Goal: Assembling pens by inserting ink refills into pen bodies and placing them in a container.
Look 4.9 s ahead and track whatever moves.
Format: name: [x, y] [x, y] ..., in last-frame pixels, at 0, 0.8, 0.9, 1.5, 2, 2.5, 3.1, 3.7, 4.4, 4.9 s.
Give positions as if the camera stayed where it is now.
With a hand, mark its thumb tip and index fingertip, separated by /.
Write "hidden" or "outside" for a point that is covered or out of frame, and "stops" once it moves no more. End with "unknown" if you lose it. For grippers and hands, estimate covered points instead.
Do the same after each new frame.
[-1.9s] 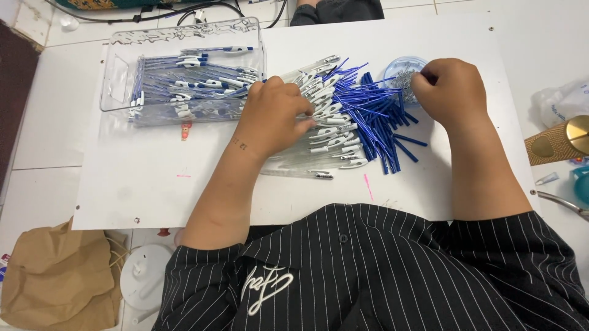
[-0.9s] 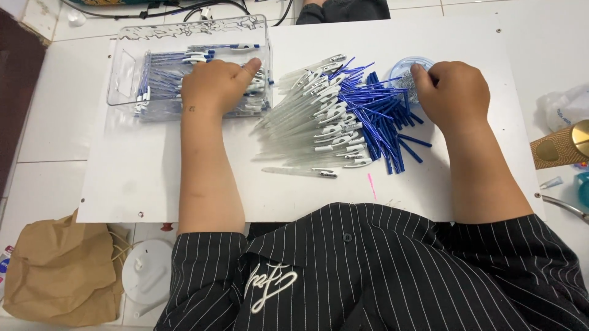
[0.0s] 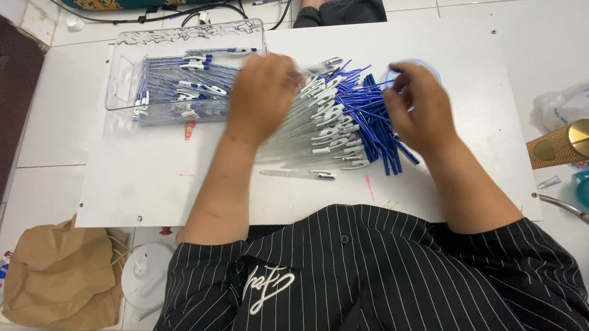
clear pen barrel with white clip: [296, 74] [335, 110] [336, 111] [297, 84] [314, 97] [327, 109] [298, 76] [317, 87] [324, 105] [309, 96]
dark blue pen tube: hidden hidden hidden [413, 64] [375, 92] hidden hidden hidden hidden hidden
thin blue ink refill: hidden hidden hidden hidden hidden [357, 103] [384, 84] [369, 89] [359, 104] hidden
left hand: [301, 72]/[291, 76] [344, 114]/[336, 107] [344, 113]/[337, 107] [311, 84]/[302, 82] [323, 98]/[318, 91] [338, 103]/[342, 102] [306, 75]/[309, 67] [325, 88]/[330, 85] [347, 104]/[355, 111] [315, 100]/[320, 94]
right hand: [388, 90]/[392, 67] [374, 105]/[369, 109] [375, 105]/[369, 110] [443, 67]/[432, 71] [382, 101]/[383, 87] [364, 120]/[355, 106] [401, 90]/[398, 80] [383, 101]/[384, 87] [365, 109]/[353, 109] [444, 47]/[421, 57]

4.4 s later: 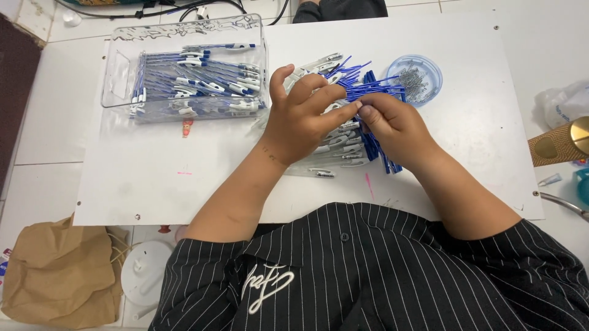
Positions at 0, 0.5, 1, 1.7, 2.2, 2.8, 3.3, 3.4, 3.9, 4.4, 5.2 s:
clear pen barrel with white clip: [324, 103] [308, 94] [301, 95] hidden hidden hidden hidden hidden hidden hidden hidden
clear pen barrel with white clip: hidden hidden hidden hidden hidden [336, 112] [341, 99] [341, 99] [340, 102] [312, 80] [300, 74]
dark blue pen tube: hidden hidden hidden hidden hidden hidden hidden hidden hidden [410, 64] [457, 47]
thin blue ink refill: hidden hidden hidden hidden hidden hidden hidden hidden hidden [368, 69] [391, 56]
left hand: [346, 101]/[355, 108] [314, 97]/[320, 91] [313, 94]/[309, 86] [255, 59]/[235, 101] [248, 51]/[230, 93] [352, 105]/[328, 102] [347, 106]/[350, 84] [345, 104]/[349, 85] [339, 104]/[344, 97] [309, 86]/[315, 74] [302, 80]/[303, 71]
right hand: [365, 106]/[353, 107] [446, 44]/[421, 54] [457, 39]/[420, 54] [438, 48]/[419, 82] [430, 53]/[416, 86] [353, 129]/[348, 122] [387, 93]/[380, 93] [385, 92]/[378, 91] [385, 92]/[378, 104] [442, 59]/[431, 66] [497, 41]/[478, 46]

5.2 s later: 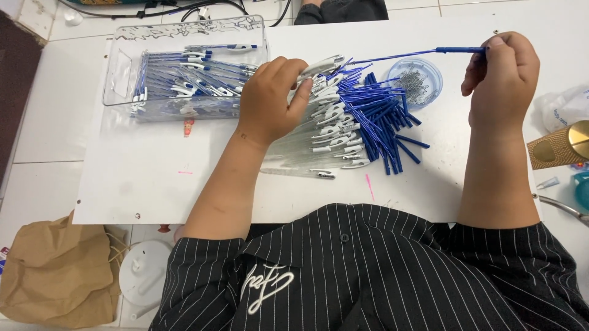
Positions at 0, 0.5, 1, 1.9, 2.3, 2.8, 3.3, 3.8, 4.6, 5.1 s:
clear pen barrel with white clip: [304, 74] [307, 90] [312, 89] [309, 90] [298, 74] [324, 101] hidden hidden hidden hidden
dark blue pen tube: [460, 50] [427, 65] [399, 89] hidden hidden hidden hidden hidden hidden hidden
thin blue ink refill: [394, 57] [380, 72] [373, 79] [362, 90] [367, 86] [374, 84] [381, 82] [383, 82] [380, 84] [378, 84]
left hand: [305, 80]/[306, 70] [335, 93]/[318, 58] [310, 96]/[318, 84] [309, 103]/[315, 79] [300, 85]/[304, 70] [319, 107]/[329, 96] [280, 64]/[266, 56] [255, 73]/[228, 108] [250, 44]/[224, 78] [351, 103]/[324, 107]
right hand: [500, 43]/[481, 49] [460, 60]/[445, 67] [405, 95]/[402, 89] [364, 106]/[356, 95] [391, 92]/[387, 86] [396, 89]/[395, 83] [403, 83]/[405, 79] [404, 84]/[416, 93] [388, 93]/[391, 90] [358, 118]/[351, 108]

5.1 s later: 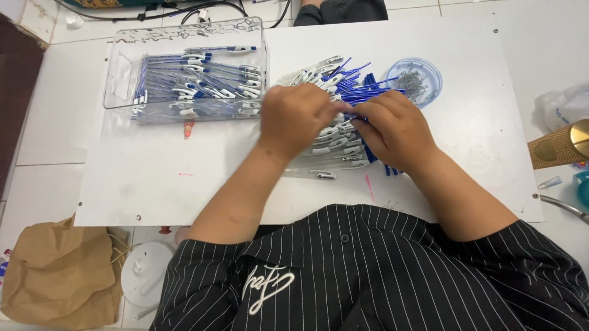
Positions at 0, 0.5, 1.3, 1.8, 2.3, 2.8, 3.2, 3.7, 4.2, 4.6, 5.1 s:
clear pen barrel with white clip: [335, 110] [343, 98] [306, 80] [302, 86] [311, 89] [342, 117] [362, 104] [345, 86] [360, 96] [351, 99] [304, 74]
dark blue pen tube: hidden hidden [414, 72] [446, 58] [411, 83] [401, 88] [400, 85] [393, 102] hidden hidden hidden
thin blue ink refill: hidden hidden [364, 72] [385, 60] [372, 93] [368, 95] [374, 91] hidden hidden hidden hidden
left hand: [349, 104]/[323, 109] [349, 111]/[348, 86] [301, 88]/[308, 79] [297, 90]/[305, 84] [309, 91]/[316, 85] [347, 104]/[353, 93] [356, 101]/[366, 94] [337, 87]/[355, 67] [371, 77]/[376, 76] [345, 79]/[360, 83] [310, 98]/[326, 71]
right hand: [357, 119]/[350, 109] [385, 95]/[380, 92] [443, 66]/[432, 76] [481, 53]/[469, 60] [433, 71]/[425, 81] [421, 78]/[417, 82] [420, 79]/[418, 81] [404, 108]/[400, 97] [395, 80]/[366, 92] [380, 89]/[366, 107] [430, 66]/[424, 59]

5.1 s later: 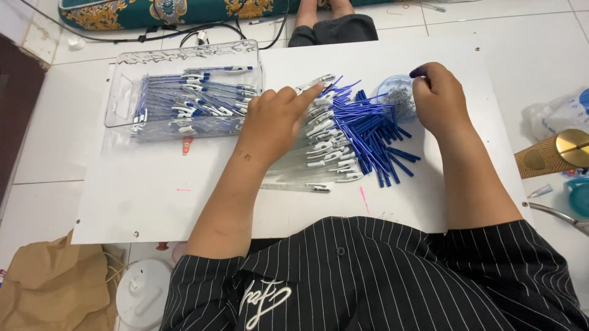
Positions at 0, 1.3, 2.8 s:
left hand: [306, 111]/[321, 86] [215, 82]/[228, 80] [310, 109]/[317, 98]
right hand: [420, 80]/[414, 73] [420, 84]/[410, 82] [414, 93]/[408, 97]

